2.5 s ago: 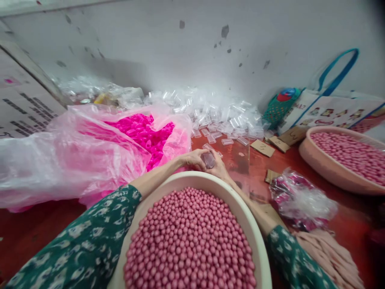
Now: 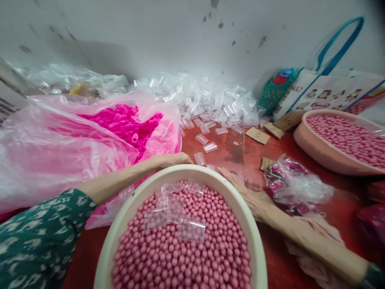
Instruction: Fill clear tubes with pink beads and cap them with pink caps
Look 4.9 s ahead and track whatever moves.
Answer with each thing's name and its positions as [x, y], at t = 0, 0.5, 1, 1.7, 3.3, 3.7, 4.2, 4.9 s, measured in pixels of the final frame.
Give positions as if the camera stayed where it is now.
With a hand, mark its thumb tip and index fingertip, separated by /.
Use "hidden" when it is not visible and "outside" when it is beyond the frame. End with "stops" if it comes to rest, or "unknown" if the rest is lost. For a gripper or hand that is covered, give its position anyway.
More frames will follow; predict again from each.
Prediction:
clear plastic tube: hidden hidden hidden [217, 168] outside stops
clear plastic tube: [164, 197] [164, 197] [164, 197] [164, 197] [162, 225] [159, 214] [170, 207] [185, 197]
left hand: [194, 176]/[193, 175] [189, 177]/[191, 172] [204, 170]/[207, 162] [209, 175]/[214, 158] [164, 222]/[171, 218] [174, 200]/[176, 203] [175, 213]/[170, 213] [184, 213]/[192, 209]

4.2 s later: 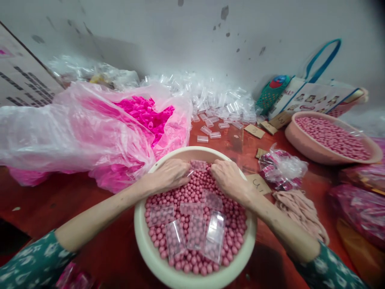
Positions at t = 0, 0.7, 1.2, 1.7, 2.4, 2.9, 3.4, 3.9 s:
clear plastic tube: [199, 166] [203, 163] [211, 172] [214, 172] [211, 167] [207, 164] [209, 165] [210, 167]
clear plastic tube: [183, 177] [195, 170] [198, 169] [197, 169] [196, 170] [191, 164] [195, 167] [198, 171]
left hand: [189, 178]/[185, 179] [197, 178]/[203, 175] [199, 179]/[202, 173] [193, 177]/[197, 175] [199, 181]/[202, 179] [194, 171]/[197, 166] [193, 174]/[196, 180] [196, 178]/[202, 179]

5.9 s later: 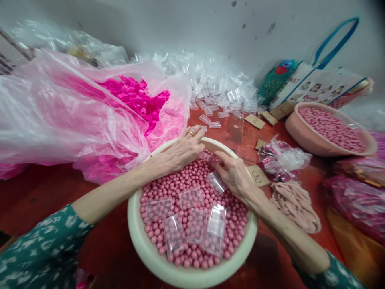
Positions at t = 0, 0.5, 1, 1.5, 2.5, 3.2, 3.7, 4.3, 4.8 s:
clear plastic tube: [217, 183] [217, 183] [217, 183] [199, 179] [198, 182] [185, 172] hidden hidden [202, 160]
clear plastic tube: [213, 161] [214, 163] [215, 157] [208, 161] [204, 162] [208, 161] [214, 166] [210, 159] [214, 160]
clear plastic tube: hidden [192, 151] [176, 151] [159, 162] stops
left hand: [194, 155]/[205, 152] [190, 148]/[189, 149] [178, 155]/[175, 154] [196, 185]/[199, 183] [200, 190]/[200, 188] [190, 175]/[185, 178] [195, 170]/[194, 175] [204, 156]/[211, 153] [212, 170]/[218, 167]
right hand: [215, 163]/[211, 162] [215, 161]/[211, 160] [217, 160]/[218, 148] [211, 167]/[208, 153] [208, 171]/[202, 157] [213, 164]/[211, 152] [215, 162]/[215, 166] [211, 161]/[209, 158] [215, 165]/[218, 157]

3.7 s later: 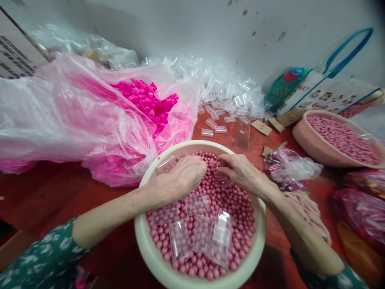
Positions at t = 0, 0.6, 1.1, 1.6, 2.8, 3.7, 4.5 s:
clear plastic tube: [221, 172] [217, 164] [222, 165] [222, 169] [219, 166] hidden hidden
left hand: [203, 175]/[201, 180] [213, 161]/[219, 159] [220, 176]/[227, 173] [217, 176]/[225, 176] [180, 185]/[188, 181] [199, 184]/[201, 184] [209, 181]/[208, 185]
right hand: [222, 168]/[222, 172] [219, 166]/[216, 163] [224, 171]/[227, 163] [221, 175]/[215, 163] [234, 185]/[227, 190] [220, 182]/[215, 188] [229, 191]/[217, 187]

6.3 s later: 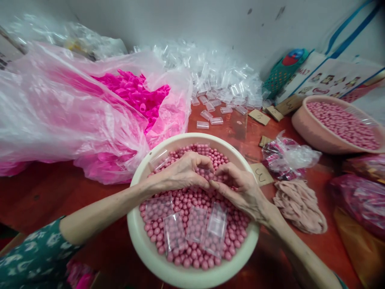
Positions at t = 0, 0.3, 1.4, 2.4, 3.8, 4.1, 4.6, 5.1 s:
clear plastic tube: [205, 173] [205, 171] [200, 163] [180, 148] [176, 156] stops
clear plastic tube: [159, 161] [159, 161] [159, 161] [162, 167] hidden hidden hidden [185, 169]
left hand: [210, 188]/[216, 181] [207, 180]/[209, 175] [203, 170]/[207, 154] [162, 167]/[161, 165] [176, 178]/[181, 179] [186, 188]/[202, 163] [175, 179]/[180, 180] [188, 182]/[195, 161]
right hand: [216, 185]/[214, 180] [220, 177]/[221, 173] [206, 171]/[208, 170] [181, 151]/[178, 150] [187, 172]/[187, 180] [196, 172]/[193, 174] [203, 178]/[195, 183] [194, 172]/[192, 173]

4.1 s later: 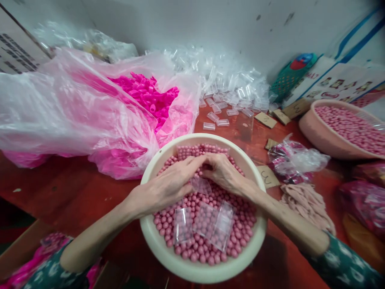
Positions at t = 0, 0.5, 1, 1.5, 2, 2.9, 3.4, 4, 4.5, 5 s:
clear plastic tube: [200, 185] [200, 185] [200, 185] [200, 185] [200, 185] [200, 185] [200, 185] [206, 182] [210, 175] [217, 177]
clear plastic tube: hidden hidden [194, 166] [198, 166] [194, 169] [189, 167] [191, 168] [176, 156] [176, 158] [177, 160]
left hand: [195, 184]/[211, 161] [183, 176]/[187, 178] [197, 179]/[203, 160] [200, 177]/[205, 169] [196, 180]/[202, 169] [192, 182]/[202, 155] [190, 178]/[201, 158] [175, 159]/[175, 159] [176, 161]/[181, 158] [159, 213]/[177, 198]
right hand: [203, 170]/[200, 173] [211, 176]/[202, 180] [202, 170]/[199, 171] [202, 174]/[193, 163] [202, 171]/[203, 170] [202, 171]/[196, 171] [204, 170]/[203, 175] [210, 187]/[204, 188] [215, 177]/[211, 179] [220, 182]/[214, 174]

